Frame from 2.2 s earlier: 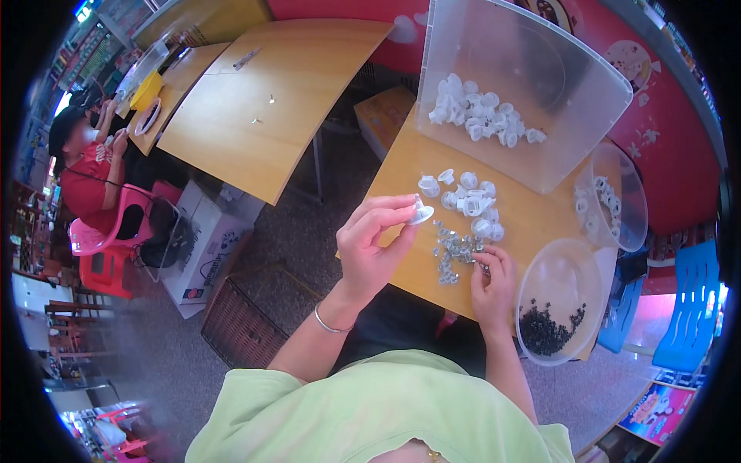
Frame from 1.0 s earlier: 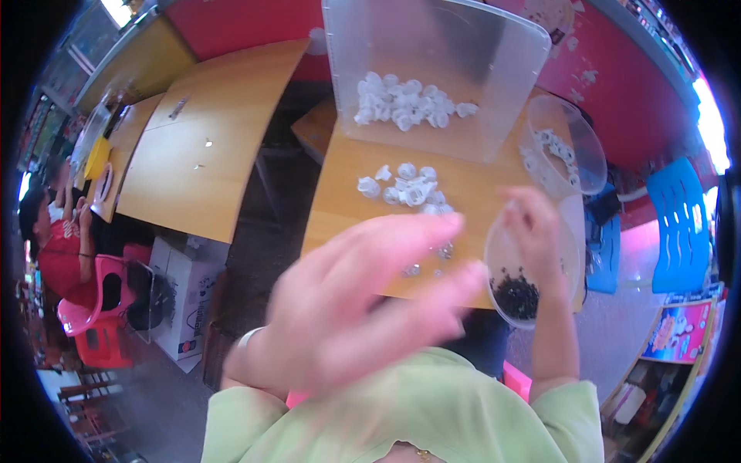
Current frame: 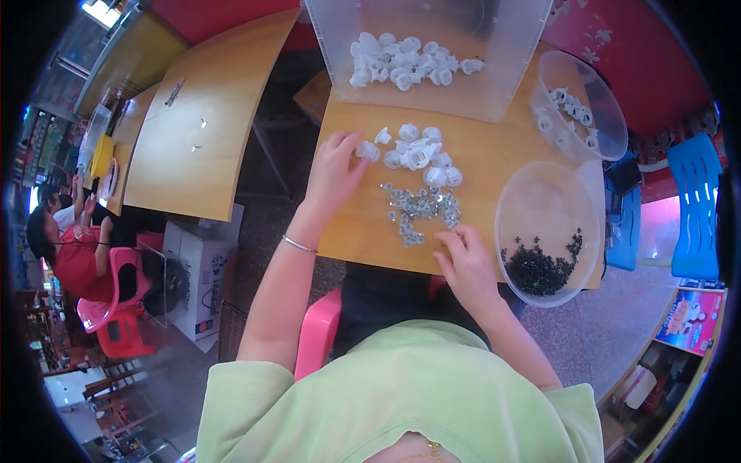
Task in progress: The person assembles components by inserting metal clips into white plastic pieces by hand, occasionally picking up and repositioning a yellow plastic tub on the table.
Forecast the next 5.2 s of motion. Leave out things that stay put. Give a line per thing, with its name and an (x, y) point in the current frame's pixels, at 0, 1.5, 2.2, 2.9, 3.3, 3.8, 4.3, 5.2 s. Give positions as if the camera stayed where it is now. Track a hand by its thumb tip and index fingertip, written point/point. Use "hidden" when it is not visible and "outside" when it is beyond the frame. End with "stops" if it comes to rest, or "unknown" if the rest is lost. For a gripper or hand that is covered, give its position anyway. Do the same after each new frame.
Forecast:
round white plastic piece: hidden (395, 225) (404, 230) (411, 236) (412, 235) (415, 241) (410, 229) (407, 227)
small metal clip: hidden (443, 221) (422, 229) (419, 236) hidden hidden hidden hidden
left hand: (367, 158)/(364, 131) (391, 234)/(388, 208) (409, 250)/(399, 210) (411, 255)/(402, 222) (411, 253)/(404, 226) (416, 260)/(410, 235) (410, 244)/(404, 219) (401, 237)/(399, 221)
right hand: (443, 253)/(446, 241) (450, 215)/(444, 205) (429, 235)/(430, 226) (422, 243)/(426, 236) (418, 243)/(426, 236) (416, 241)/(425, 222) (424, 230)/(420, 208) (420, 233)/(430, 224)

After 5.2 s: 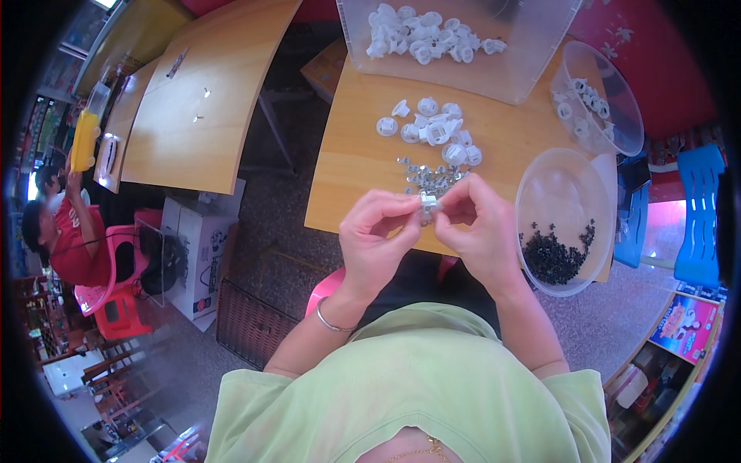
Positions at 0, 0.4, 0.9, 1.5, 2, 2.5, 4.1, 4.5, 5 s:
yellow plastic tub: (83, 141) (83, 141) (83, 141) (136, 141) (260, 76) (499, 12) (293, 127) (305, 143) (301, 171)
round white plastic piece: (428, 205) (429, 206) (429, 206) (447, 207) (454, 231) (472, 239) (497, 193) (498, 193) (481, 176)
left hand: (421, 216)/(421, 198) (422, 211)/(421, 199) (424, 211)/(420, 201) (163, 148)/(148, 148) (210, 155)/(209, 104) (406, 15)/(422, 14) (231, 201)/(204, 200) (275, 233)/(263, 228) (282, 254)/(275, 252)
right hand: (442, 213)/(454, 204) (441, 214)/(455, 206) (439, 204)/(455, 202) (464, 205)/(471, 197) (471, 228)/(476, 221) (485, 239)/(491, 232) (505, 197)/(501, 177) (501, 196)/(500, 176) (481, 184)/(480, 157)

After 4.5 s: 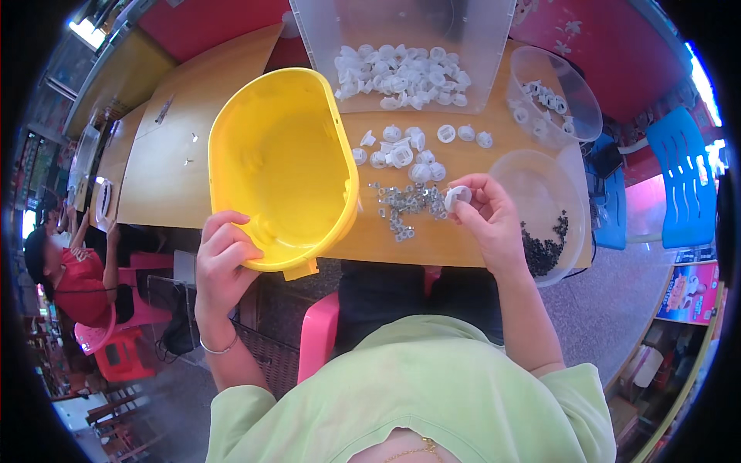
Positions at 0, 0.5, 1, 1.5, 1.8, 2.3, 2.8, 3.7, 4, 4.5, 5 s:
yellow plastic tub: (284, 171) (283, 194) (234, 187) (168, 173) (127, 193) (145, 173) (161, 163) stops
round white plastic piece: (457, 199) (436, 185) (248, 242) hidden hidden hidden hidden hidden hidden hidden hidden
round white plastic piece: hidden hidden hidden hidden hidden hidden hidden hidden hidden (407, 214) (420, 227)
left hand: (267, 256)/(257, 251) (274, 275)/(269, 272) (239, 260)/(227, 259) (186, 204)/(171, 205) (150, 206)/(135, 206) (151, 188)/(136, 180) (399, 171)/(401, 146) (407, 164)/(408, 145) (406, 162)/(409, 149) (406, 224)/(401, 206) (421, 246)/(422, 207)
right hand: (460, 201)/(457, 184) (437, 192)/(433, 169) (420, 204)/(416, 181) (441, 222)/(440, 198) (442, 231)/(444, 199) (449, 218)/(448, 195) (445, 220)/(441, 205) (444, 229)/(446, 215) (438, 231)/(437, 221) (451, 213)/(449, 201) (444, 216)/(443, 207)

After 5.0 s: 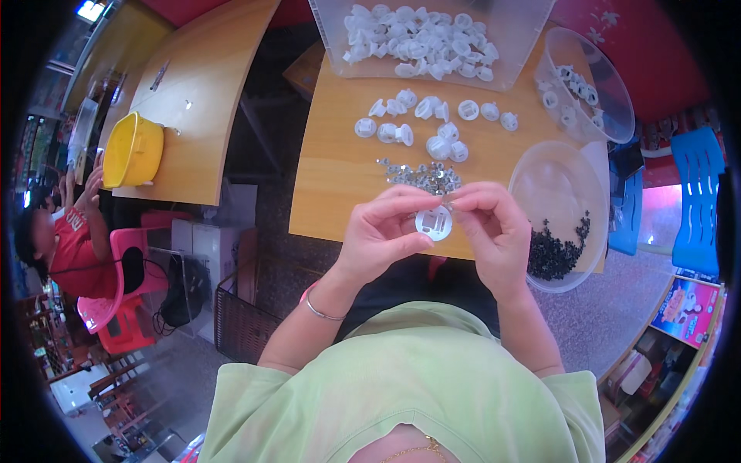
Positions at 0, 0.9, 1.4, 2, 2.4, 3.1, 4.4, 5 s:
small metal clip: (447, 200) (443, 221) (442, 217) (438, 219) (429, 227) hidden hidden hidden
left hand: (433, 243)/(437, 198) (415, 222)/(429, 198) (424, 228)/(426, 195) (425, 231)/(430, 202) (411, 221)/(421, 202) (423, 229)/(429, 212) (425, 222)/(437, 198) (425, 219)/(436, 196)
right hand: (461, 210)/(461, 201) (453, 220)/(456, 213) (449, 221)/(456, 213) (446, 225)/(452, 217) (444, 233)/(445, 227) (441, 229)/(455, 224) (447, 219)/(458, 214) (444, 219)/(455, 214)

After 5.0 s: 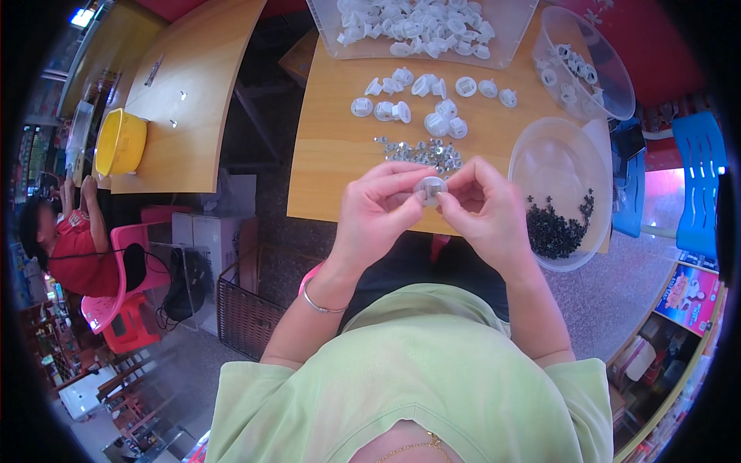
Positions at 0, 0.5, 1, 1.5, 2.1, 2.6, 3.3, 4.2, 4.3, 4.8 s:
round white plastic piece: (431, 191) (435, 189) (409, 181) (104, 150) hidden hidden hidden hidden hidden hidden
round white plastic piece: hidden hidden hidden hidden hidden (442, 117) (437, 173) (421, 172) (409, 171) (395, 170)
left hand: (426, 194)/(436, 170) (427, 194)/(437, 169) (388, 181)/(396, 155) (90, 153)/(86, 154) (420, 138)/(435, 120) (442, 121)/(446, 112) (420, 162)/(437, 151) (407, 176)/(418, 153) (397, 174)/(406, 154) (377, 167)/(389, 148)
right hand: (445, 194)/(456, 188) (453, 190)/(458, 186) (441, 192)/(446, 177) (538, 177)/(537, 167) (525, 215)/(523, 199) (524, 203)/(524, 194) (517, 198)/(517, 188) (530, 183)/(529, 174) (515, 170)/(513, 159) (462, 169)/(462, 165)

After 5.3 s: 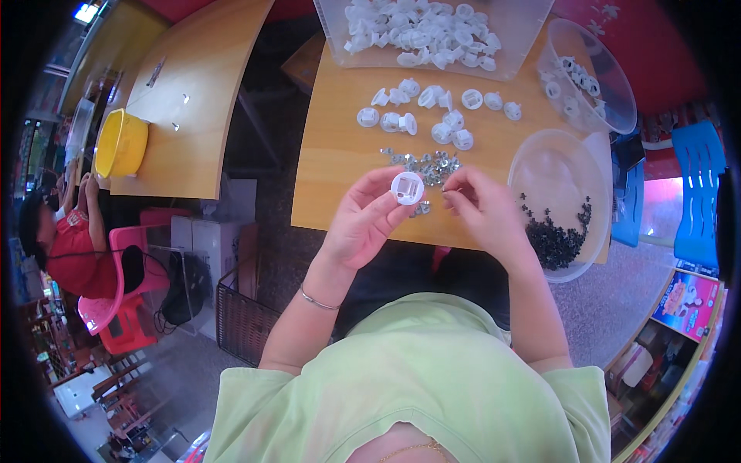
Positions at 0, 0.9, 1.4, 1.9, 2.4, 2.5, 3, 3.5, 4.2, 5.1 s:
round white plastic piece: (406, 188) (420, 199) (424, 211) (432, 207) (440, 205) (438, 207) (435, 205) (432, 204) hidden hidden
small metal clip: (446, 193) (443, 206) (429, 210) (433, 206) hidden hidden hidden hidden hidden hidden
left hand: (394, 192)/(402, 166) (410, 202)/(424, 175) (409, 194)/(428, 187) (419, 198)/(432, 191) (432, 211)/(443, 192) (434, 214)/(445, 190) (431, 212)/(443, 184) (421, 208)/(434, 183) (104, 140)/(99, 141) (418, 137)/(426, 115)
right hand: (453, 195)/(454, 188) (456, 210)/(456, 199) (446, 218)/(446, 211) (441, 214)/(451, 204) (446, 204)/(449, 182) (453, 204)/(454, 182) (452, 207)/(458, 195) (444, 207)/(451, 193) (531, 195)/(530, 184) (468, 175)/(464, 164)

